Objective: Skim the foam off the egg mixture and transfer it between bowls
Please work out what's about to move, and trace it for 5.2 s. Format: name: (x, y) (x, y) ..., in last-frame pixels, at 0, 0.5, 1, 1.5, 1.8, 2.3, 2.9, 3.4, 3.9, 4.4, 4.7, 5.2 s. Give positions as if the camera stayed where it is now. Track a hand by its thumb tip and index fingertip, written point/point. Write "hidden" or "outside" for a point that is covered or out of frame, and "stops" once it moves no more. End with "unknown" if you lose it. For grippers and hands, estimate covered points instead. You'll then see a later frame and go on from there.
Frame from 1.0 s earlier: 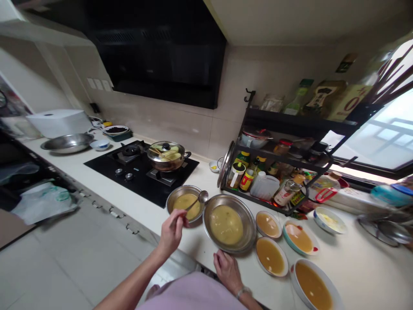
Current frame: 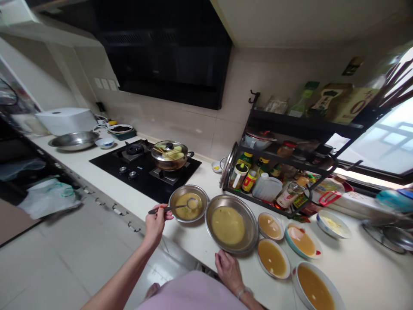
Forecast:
metal spoon with dark handle: (176, 207) (193, 208) (202, 213) (177, 206) (177, 209) (177, 206) (198, 212) (202, 218) (182, 205) (173, 210) (176, 211) (178, 206)
left hand: (164, 206)/(166, 205) (182, 206)/(184, 206) (194, 221)/(199, 219) (173, 208)/(175, 207) (167, 207)/(169, 206) (166, 204)/(168, 203) (189, 209)/(192, 211) (197, 221)/(201, 221) (172, 203)/(173, 203) (167, 210)/(170, 209) (165, 207)/(167, 207) (168, 204)/(170, 204)
right hand: (218, 254)/(218, 260) (218, 254)/(217, 260) (218, 254)/(217, 259) (219, 254)/(217, 260) (219, 254)/(218, 260) (218, 254)/(218, 260) (218, 254)/(217, 260) (219, 254)/(217, 251) (218, 254)/(216, 251) (219, 254)/(216, 254) stops

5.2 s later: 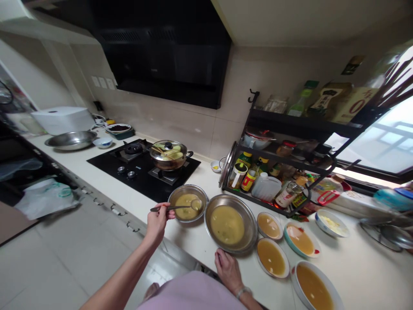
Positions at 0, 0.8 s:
metal spoon with dark handle: (177, 207) (199, 216)
left hand: (167, 204)/(169, 204) (194, 219)/(198, 219)

